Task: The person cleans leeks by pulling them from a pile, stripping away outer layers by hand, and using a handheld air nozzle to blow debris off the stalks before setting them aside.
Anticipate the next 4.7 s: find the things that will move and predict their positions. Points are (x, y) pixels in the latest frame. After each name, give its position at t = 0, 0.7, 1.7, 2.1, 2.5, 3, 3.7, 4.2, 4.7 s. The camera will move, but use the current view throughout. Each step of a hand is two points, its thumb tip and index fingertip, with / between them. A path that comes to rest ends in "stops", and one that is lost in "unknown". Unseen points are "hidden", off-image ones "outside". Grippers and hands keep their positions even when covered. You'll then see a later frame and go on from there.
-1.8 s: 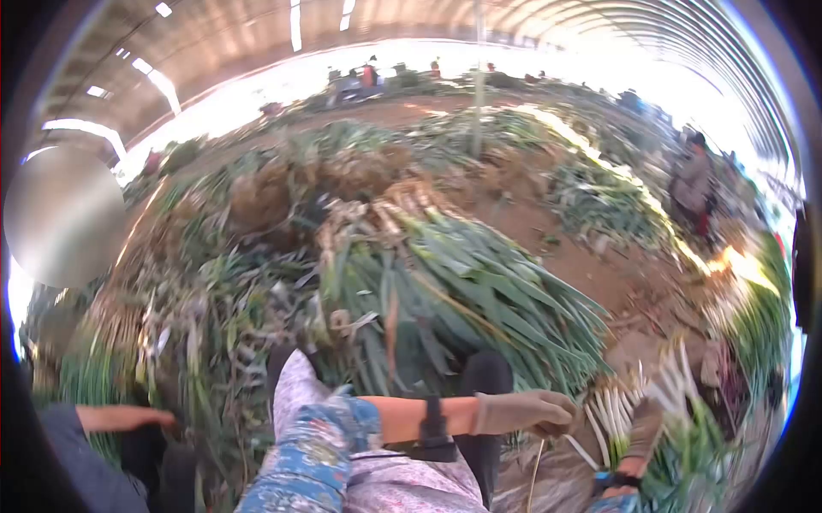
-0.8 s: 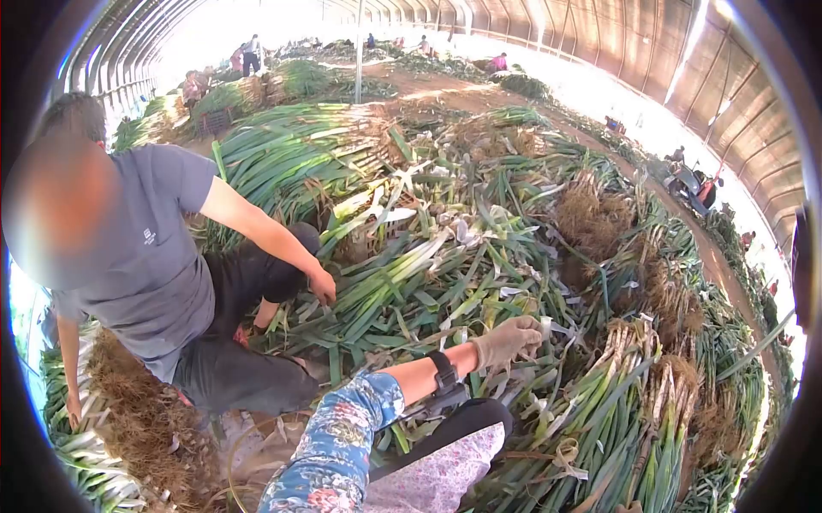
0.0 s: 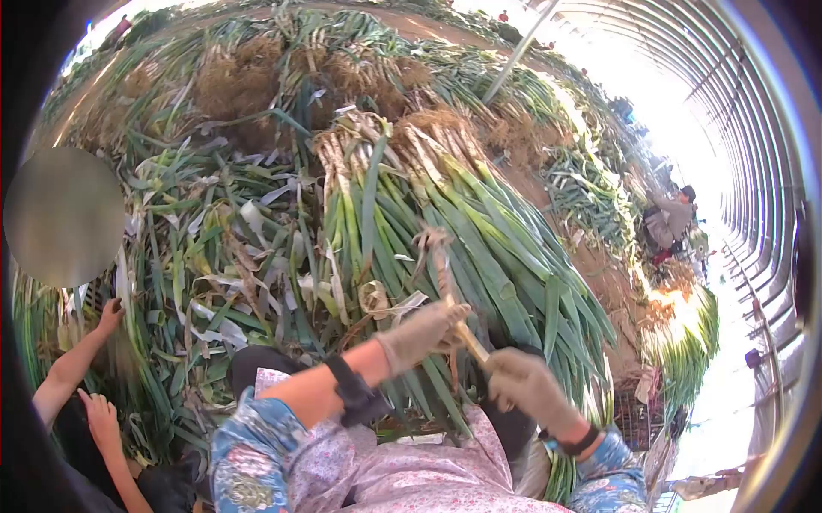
air nozzle with hose: (444, 282) (557, 369) (508, 422) (458, 388) (467, 346) (496, 335) (565, 358) (541, 342) (521, 327)
long leek with green leaves: hidden hidden hidden hidden hidden (365, 225) (397, 256) (382, 240) (385, 228)
slender leek: hidden hidden hidden hidden hidden hidden hidden (355, 223) (363, 203)
curled strip of leek skin: (381, 304) (381, 304) (306, 265) hidden hidden hidden hidden hidden hidden
left hand: (456, 311)/(461, 318) (533, 443)/(531, 447) (296, 265)/(293, 260) (201, 302)/(192, 286) (339, 254)/(336, 244) (378, 202)/(362, 195) (408, 241)/(407, 244) (374, 213)/(387, 217) (392, 206)/(390, 195)
right hand: (495, 380)/(488, 368) (551, 381)/(530, 362) (515, 451)/(499, 451) (465, 407)/(453, 409) (471, 382)/(456, 376) (503, 367)/(485, 357) (557, 396)/(531, 380) unknown

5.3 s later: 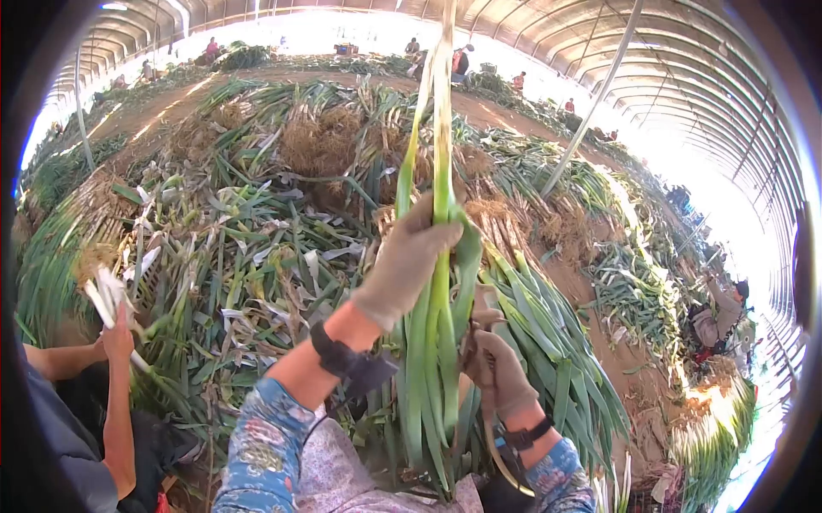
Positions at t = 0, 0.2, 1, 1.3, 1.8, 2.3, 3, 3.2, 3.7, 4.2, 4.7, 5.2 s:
air nozzle with hose: (484, 321) (557, 377) (460, 426) (444, 397) (440, 371) (421, 303) (428, 298) (427, 319) (433, 284) (517, 321) (446, 407) (462, 430)
long leek with green leaves: (442, 224) (479, 188) (429, 370) (431, 372) (435, 374) (437, 375) (422, 362) (423, 363) (436, 364) (519, 314) (484, 326) (484, 326)
slender leek: (406, 186) (378, 171) hidden hidden hidden hidden hidden hidden hidden hidden hidden hidden
left hand: (458, 229)/(464, 203) (485, 174)/(495, 169) (432, 371)/(431, 362) (427, 372)/(428, 361) (427, 372)/(427, 360) (427, 371)/(427, 362) (404, 333)/(413, 341) (398, 330)/(412, 338) (425, 350)/(432, 355) (505, 316)/(497, 311) (367, 316)/(368, 315) (384, 312)/(377, 310)
right hand: (481, 334)/(465, 326) (547, 407)/(521, 385) (460, 455)/(468, 457) (444, 419)/(449, 426) (442, 393)/(446, 402) (417, 315)/(425, 327) (425, 308)/(424, 319) (427, 331)/(428, 342) (431, 298)/(432, 309) (517, 348)/(505, 347) (448, 434)/(438, 439) (470, 462)/(458, 456)

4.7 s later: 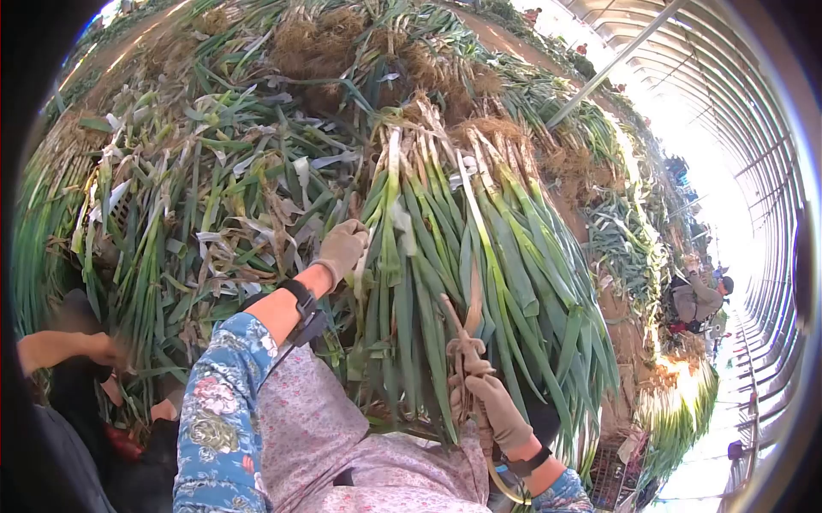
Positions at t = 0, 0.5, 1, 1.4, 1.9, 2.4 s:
air nozzle with hose: (466, 353) (484, 381) (487, 370) (491, 362) (445, 308) (416, 207)
leek with loose pale sheath: (390, 218) (387, 221) (398, 198) (412, 265) stops
left hand: (370, 236)/(370, 235) (388, 232)/(379, 228) (392, 186)/(398, 194) (416, 269)/(420, 264) (416, 278)/(416, 270) (417, 282)/(415, 274)
right hand: (468, 385)/(455, 389) (493, 420)/(479, 410) (490, 414)/(486, 409) (488, 400)/(485, 401) (445, 332)/(452, 342) (409, 215)/(417, 235)

